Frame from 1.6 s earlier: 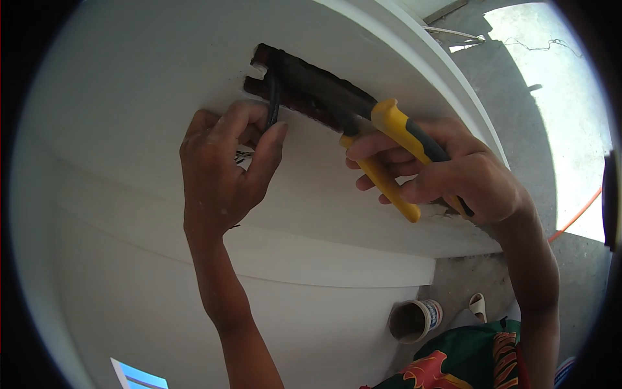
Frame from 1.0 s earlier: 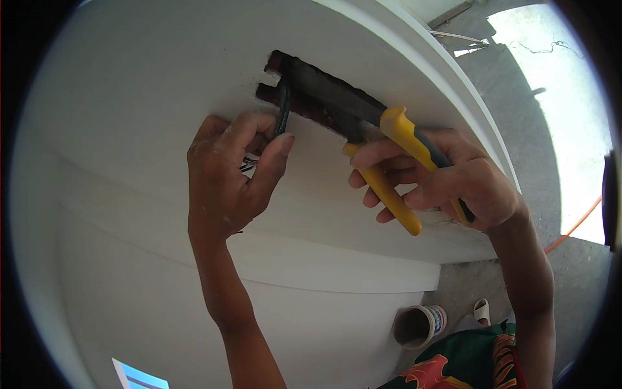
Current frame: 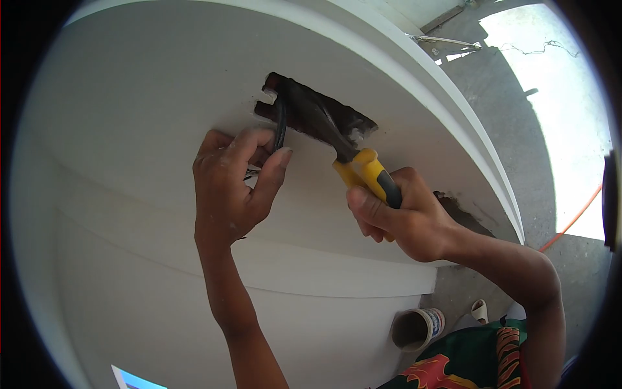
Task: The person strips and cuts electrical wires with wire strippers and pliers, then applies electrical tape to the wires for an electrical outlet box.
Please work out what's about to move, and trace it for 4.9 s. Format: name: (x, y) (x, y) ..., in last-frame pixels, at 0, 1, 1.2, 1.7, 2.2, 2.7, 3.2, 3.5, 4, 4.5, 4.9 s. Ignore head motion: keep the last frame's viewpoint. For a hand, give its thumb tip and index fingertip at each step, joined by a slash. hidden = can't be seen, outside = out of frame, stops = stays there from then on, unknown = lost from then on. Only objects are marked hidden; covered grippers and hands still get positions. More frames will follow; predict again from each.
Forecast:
yellow-handled diagonal cutters: (352, 160) (398, 198) (359, 167) (469, 312) (466, 306) (379, 235) (362, 196) (352, 185) (348, 177) (344, 174) (341, 173)
bundle of black and white wires: (259, 170) (350, 81) (278, 197) (285, 198) (331, 122) (309, 152) (229, 40) (191, 38) (217, 62) (240, 84) (256, 100)
left hand: (283, 152)/(274, 151) (345, 135)/(413, 79) (214, 210)/(399, 169) (252, 177)/(178, 135) (309, 104)/(287, 59) (318, 79)/(288, 82) (287, 39)/(319, 8) (259, 28)/outside (298, 51)/(278, 68) (302, 53)/(254, 64) (301, 66)/(252, 66)
right hand: (350, 189)/(369, 229) (392, 246)/(405, 216) (388, 243)/(416, 215) (452, 322)/(468, 315) (448, 317)/(458, 306) (395, 295)/(371, 242) (392, 241)/(352, 203) (379, 227)/(347, 201) (367, 201)/(364, 196) (361, 189)/(371, 202) (348, 165)/(380, 220)

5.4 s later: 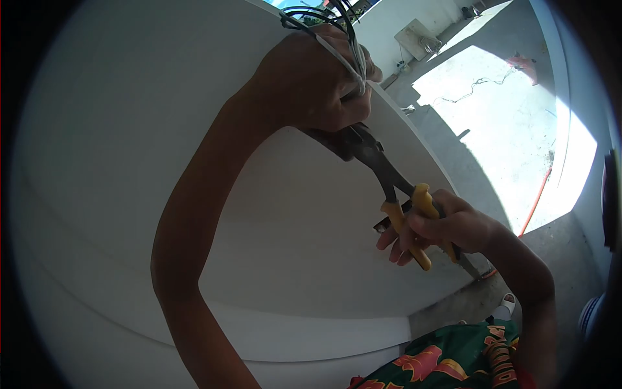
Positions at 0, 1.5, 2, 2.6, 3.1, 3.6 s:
yellow-handled diagonal cutters: (403, 197) (533, 302) (535, 354) outside hidden hidden
bundle of black and white wires: (340, 34) (312, 179) (347, 184) hidden hidden hidden
left hand: (357, 90)/(360, 81) (302, 190)/(320, 212) (336, 175)/(340, 195) (357, 155)/(369, 159) (528, 292)/(522, 301) (552, 325)/(547, 333)
right hand: (411, 219)/(413, 245) (531, 313)/(536, 311) (529, 355)/(530, 360) outside unknown

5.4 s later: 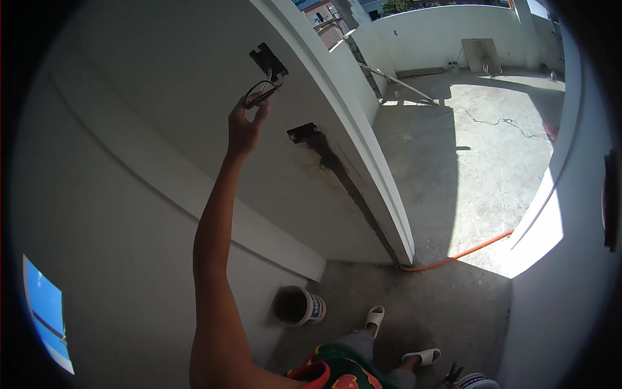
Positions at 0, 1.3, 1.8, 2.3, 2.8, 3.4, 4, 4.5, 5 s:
yellow-and-black combination pliers: (452, 377) (346, 217) (283, 92) (276, 78) (277, 75) (275, 66) (297, 121) (300, 174) (291, 127)
bundle of black and white wires: (260, 92) (236, 45) (223, 48) (223, 50) (225, 46) (224, 42) (265, 56) stops
left hand: (266, 105)/(263, 96) (259, 69)/(259, 63) (246, 69)/(250, 62) (244, 69)/(249, 65) (243, 68)/(249, 65) (242, 69)/(246, 62) (248, 71)/(248, 59) (270, 141)/(286, 142) (227, 124)/(228, 128)
right hand: outside/(433, 387) (338, 238)/(344, 226) (284, 118)/(289, 104) (278, 99)/(289, 90) (279, 98)/(289, 91) (268, 87)/(281, 99) (291, 140)/(297, 148) (292, 191)/(292, 190) (293, 147)/(295, 129)

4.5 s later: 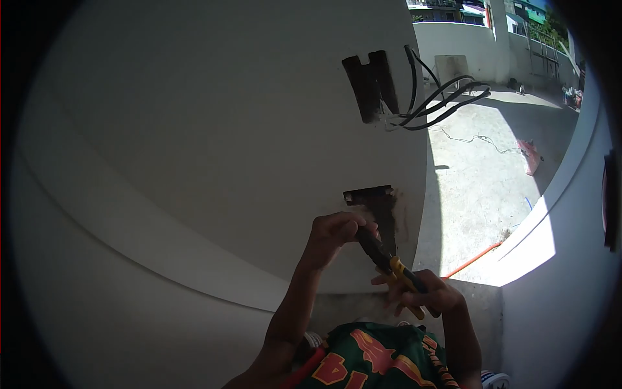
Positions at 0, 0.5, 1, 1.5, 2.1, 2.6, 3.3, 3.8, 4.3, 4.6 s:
yellow-and-black combination pliers: (398, 269) (388, 203) (395, 193) (400, 235) (426, 165) (387, 136) (493, 215) (429, 245) (413, 164) (396, 162)
bundle of black and white wires: (432, 99) (432, 99) (432, 99) (421, 111) (418, 140) (413, 138) (407, 111) (408, 113) (412, 115) (419, 115)
left hand: (352, 223)/(367, 219) (295, 203)/(302, 212) (324, 123)/(357, 137) (393, 127)/(381, 120) (370, 138)/(364, 107) (378, 127)/(361, 120) (360, 126)/(360, 99) (383, 125)/(361, 109) (402, 138)/(371, 110) (404, 156)/(384, 123)
right hand: (403, 298)/(387, 289) (387, 231)/(393, 207) (387, 220)/(398, 194) (390, 262)/(401, 241) (421, 226)/(439, 199) (390, 186)/(414, 173) (464, 266)/(469, 260) (429, 289)/(417, 281) (419, 209)/(384, 198) (393, 187)/(360, 173)

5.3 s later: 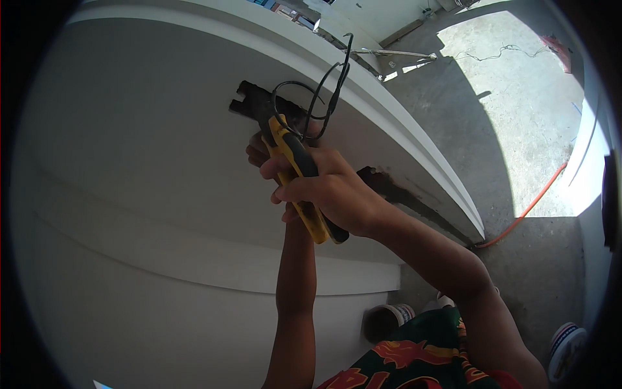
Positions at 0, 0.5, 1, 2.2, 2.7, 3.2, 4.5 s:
yellow-and-black combination pliers: (290, 151) (290, 140) (289, 145) (291, 138) (290, 146) (300, 147) (298, 150)
bundle of black and white wires: (316, 105) (319, 104) (318, 104) (289, 74) stops
left hand: (333, 144)/(294, 135) (328, 143)/(292, 136) (328, 133)/(295, 129) (260, 99)/(278, 137) (261, 105)/(275, 140) (264, 98)/(280, 132) (272, 105)/(284, 127)
right hand: (282, 192)/(271, 176) (288, 185)/(273, 176) (296, 190)/(295, 187) (298, 174)/(304, 161) (297, 188)/(298, 170) (298, 178)/(290, 170) (300, 201)/(324, 173)

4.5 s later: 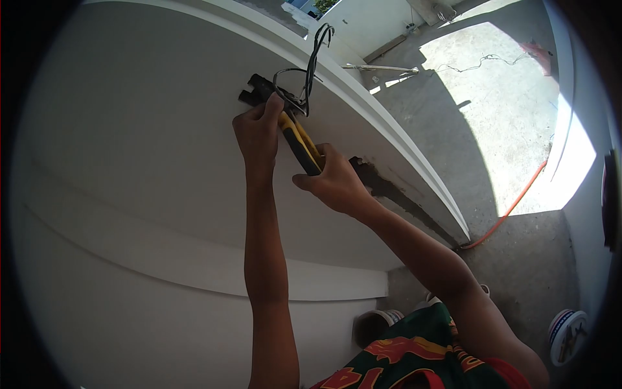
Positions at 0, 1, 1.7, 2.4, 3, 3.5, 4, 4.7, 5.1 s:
yellow-and-black combination pliers: (295, 136) (294, 121) (296, 130) (362, 219) (395, 280) (420, 276) (430, 274) (452, 270) (467, 279)
left hand: (277, 95)/(284, 117) (276, 84)/(283, 109) (276, 94)/(277, 123) (288, 190)/(317, 178) (360, 246)/(365, 244) (351, 227)/(356, 233) (270, 148)/(286, 138) (295, 106)/(294, 113) (269, 113)/(271, 117)
right hand: (297, 178)/(317, 158) (295, 152)/(310, 154) (311, 162)/(321, 141) (375, 254)/(374, 230) (394, 306)/(393, 290) (413, 295)/(414, 283) (425, 292)/(425, 280) (448, 290)/(444, 278) (463, 297)/(461, 287)

